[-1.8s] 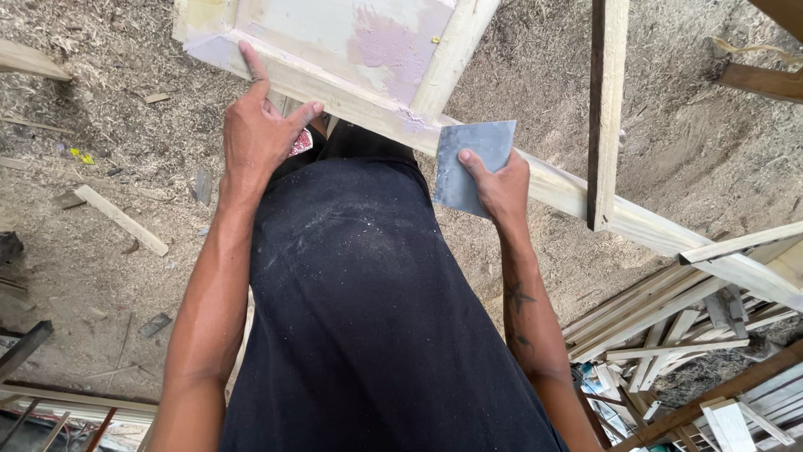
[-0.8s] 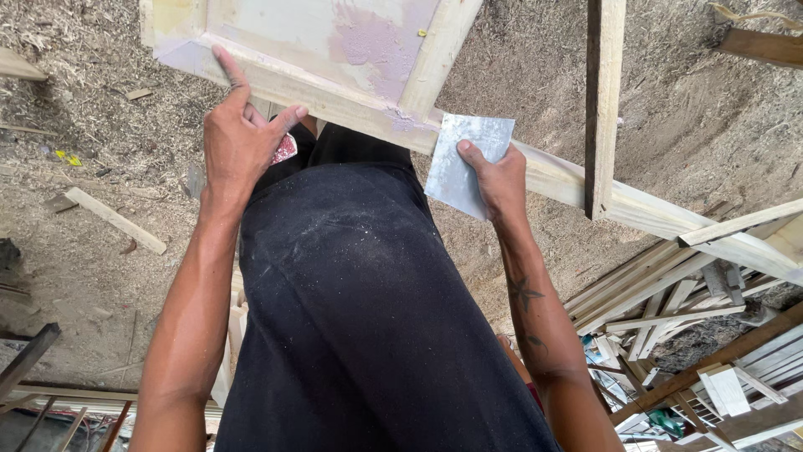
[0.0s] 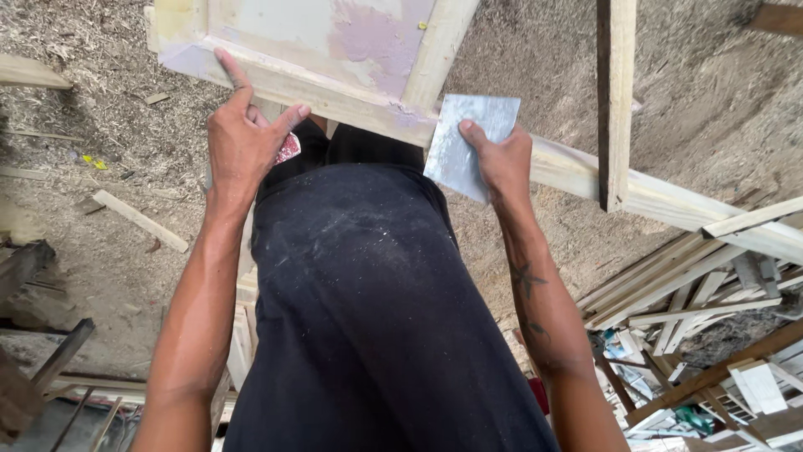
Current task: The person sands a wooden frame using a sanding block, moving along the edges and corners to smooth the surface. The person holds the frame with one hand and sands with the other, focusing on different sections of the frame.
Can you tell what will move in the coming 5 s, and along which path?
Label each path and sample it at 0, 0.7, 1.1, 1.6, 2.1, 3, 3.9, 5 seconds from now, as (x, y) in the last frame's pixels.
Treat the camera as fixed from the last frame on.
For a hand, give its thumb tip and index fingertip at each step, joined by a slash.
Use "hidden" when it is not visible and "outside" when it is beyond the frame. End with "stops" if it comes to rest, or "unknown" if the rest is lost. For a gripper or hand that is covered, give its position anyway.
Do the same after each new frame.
flat metal scraper blade: (470, 146) (459, 140) (479, 155) (480, 152) (496, 160) (493, 162) (486, 181) (501, 158)
folded red sandpaper piece: (287, 148) (286, 146) (285, 146) (291, 146) (358, 174) (424, 180) (429, 193) (454, 178)
left hand: (304, 109)/(213, 54) (300, 107)/(211, 51) (303, 108)/(212, 53) (306, 108)/(219, 56) (369, 135)/(355, 125) (442, 151)/(444, 167) (446, 170)/(435, 190) (454, 148)/(454, 168)
right hand: (466, 127)/(474, 123) (456, 116)/(462, 115) (474, 134)/(482, 131) (471, 134)/(488, 128) (492, 165)/(490, 153) (479, 184)/(451, 155) (479, 204)/(452, 172) (503, 140)/(510, 127)

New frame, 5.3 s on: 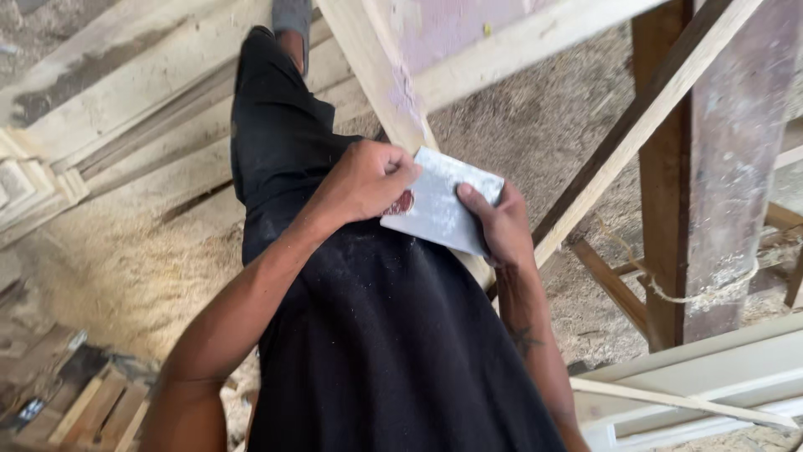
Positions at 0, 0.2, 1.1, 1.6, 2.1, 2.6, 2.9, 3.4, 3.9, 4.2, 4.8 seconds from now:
flat metal scraper blade: (444, 201) (447, 191) (441, 179) (440, 176) (441, 175) (444, 178) (443, 176) (441, 168) (451, 169) (448, 164) (443, 167)
folded red sandpaper piece: (400, 202) (401, 196) (396, 185) (401, 179) (402, 177) (404, 185) (400, 177) (399, 170) (401, 184) stops
left hand: (418, 169)/(413, 184) (417, 151)/(412, 166) (407, 143)/(412, 152) (409, 136)/(411, 146) (403, 142)/(398, 164) (409, 141)/(411, 155) (406, 138)/(411, 159) (405, 134)/(411, 150) (407, 142)/(411, 158) (403, 137)/(405, 157) (399, 139)/(403, 159)
right hand: (462, 187)/(470, 182) (460, 174)/(464, 166) (460, 161)/(465, 150) (459, 157)/(461, 146) (457, 157)/(462, 144) (461, 160)/(466, 149) (461, 156)/(461, 147) (461, 149)/(466, 139) (456, 147)/(455, 145) (453, 137)/(454, 134) (449, 143)/(445, 139)

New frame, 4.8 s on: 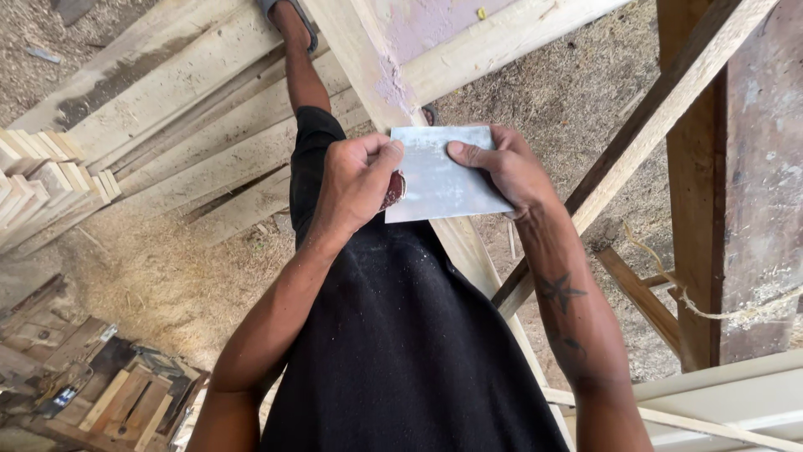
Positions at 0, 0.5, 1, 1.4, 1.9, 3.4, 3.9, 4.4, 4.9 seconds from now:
flat metal scraper blade: (444, 173) (440, 172) (433, 162) (436, 162) (431, 154) (430, 151) (435, 136) stops
folded red sandpaper piece: (394, 190) (388, 186) (382, 177) (385, 171) (386, 170) (380, 158) (391, 124) (382, 123) (383, 116)
left hand: (399, 142)/(403, 163) (398, 140)/(402, 157) (391, 130)/(392, 156) (394, 125)/(391, 148) (391, 118)/(380, 144) (393, 108)/(384, 132) (405, 83)/(394, 105) (397, 80)/(396, 100) (398, 75)/(400, 94)
right hand: (451, 148)/(448, 143) (448, 146)/(454, 136) (441, 138)/(452, 127) (444, 138)/(452, 133) (437, 128)/(462, 132) (452, 132)/(461, 132) (476, 121)/(467, 113) (468, 124)/(456, 120) (474, 120)/(466, 118)

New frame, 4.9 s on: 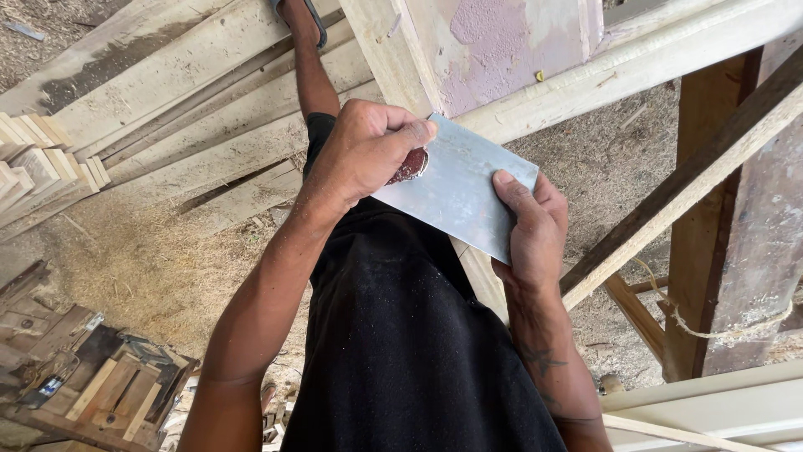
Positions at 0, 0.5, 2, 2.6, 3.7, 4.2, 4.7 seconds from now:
flat metal scraper blade: (459, 186) (462, 185) (457, 185) (461, 174) (456, 185) (474, 192) (513, 170)
folded red sandpaper piece: (412, 164) (424, 178) (414, 165) (421, 162) (400, 180) (414, 203) (431, 229)
left hand: (431, 127)/(429, 142) (438, 133)/(422, 155) (431, 127)/(427, 140) (439, 122)/(426, 140) (422, 131)/(413, 161) (422, 145)/(417, 181) (440, 174)/(431, 196)
right hand: (504, 175)/(494, 169) (498, 178)/(492, 165) (500, 174)/(491, 163) (498, 171)/(495, 157) (494, 172)/(487, 163) (528, 178)/(492, 161) (473, 182)/(485, 166)

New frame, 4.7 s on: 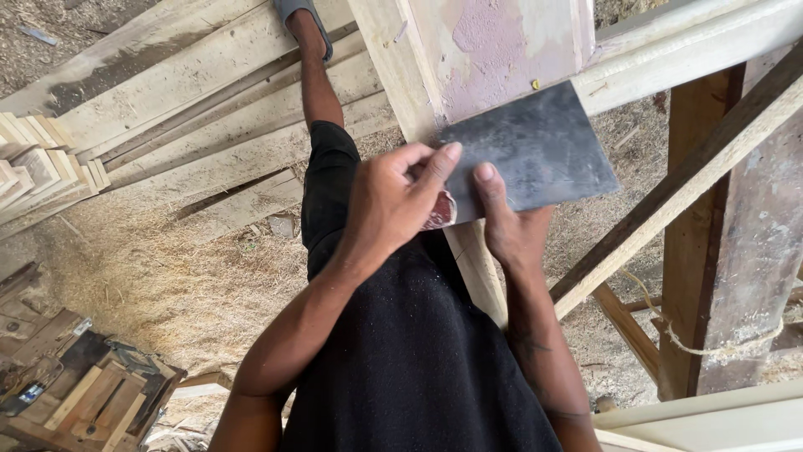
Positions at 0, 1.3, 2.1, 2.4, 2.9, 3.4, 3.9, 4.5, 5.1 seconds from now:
flat metal scraper blade: (524, 154) (516, 104) (512, 94) (514, 84) (512, 77) (555, 58) (545, 93) (527, 91) (522, 82)
folded red sandpaper piece: (440, 211) (409, 166) (414, 163) (419, 161) (418, 159) (406, 161) (413, 131) (408, 133) (407, 135)
left hand: (453, 155)/(441, 179) (424, 107)/(401, 128) (424, 102)/(399, 132) (427, 100)/(400, 132) (425, 99)/(401, 130) (416, 103)/(398, 124) (398, 66)/(390, 104) (422, 71)/(398, 90) (420, 70)/(398, 90)
right hand: (484, 165)/(495, 152) (470, 117)/(473, 114) (471, 105)/(474, 106) (471, 96)/(472, 101) (468, 89)/(469, 97) (510, 77)/(531, 68) (504, 107)/(521, 97) (485, 110)/(504, 101) (486, 93)/(490, 90)

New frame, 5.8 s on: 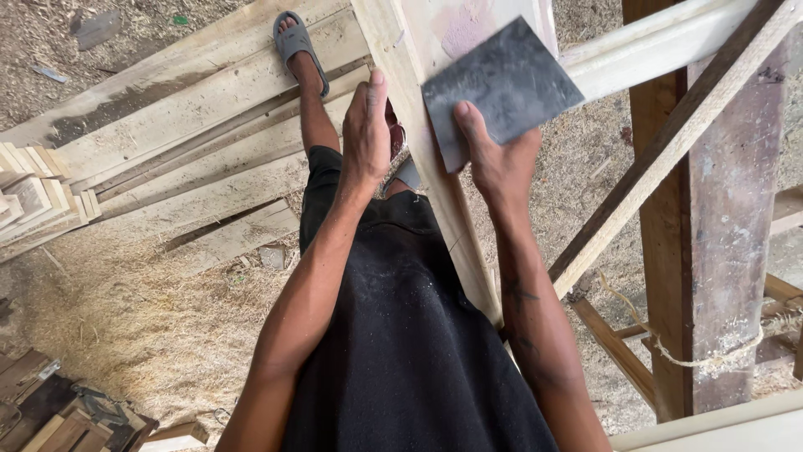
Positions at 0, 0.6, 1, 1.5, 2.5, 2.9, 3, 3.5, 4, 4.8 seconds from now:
flat metal scraper blade: (498, 92) (502, 123) (490, 99) (374, 94) (361, 70) (357, 56) (340, 37) (340, 25) (329, 10) outside
folded red sandpaper piece: (395, 137) (397, 131) (370, 79) (276, 69) outside outside outside outside outside hidden
left hand: (372, 75)/(385, 111) (414, 89)/(379, 104) (381, 16)/outside outside/(290, 3) outside outside outside outside outside outside
right hand: (463, 105)/(477, 100) (471, 139)/(484, 125) (463, 120)/(468, 103) (381, 109)/(375, 45) (368, 73)/(364, 13) (358, 56)/outside (355, 45)/outside (349, 28)/outside (339, 12)/outside outside

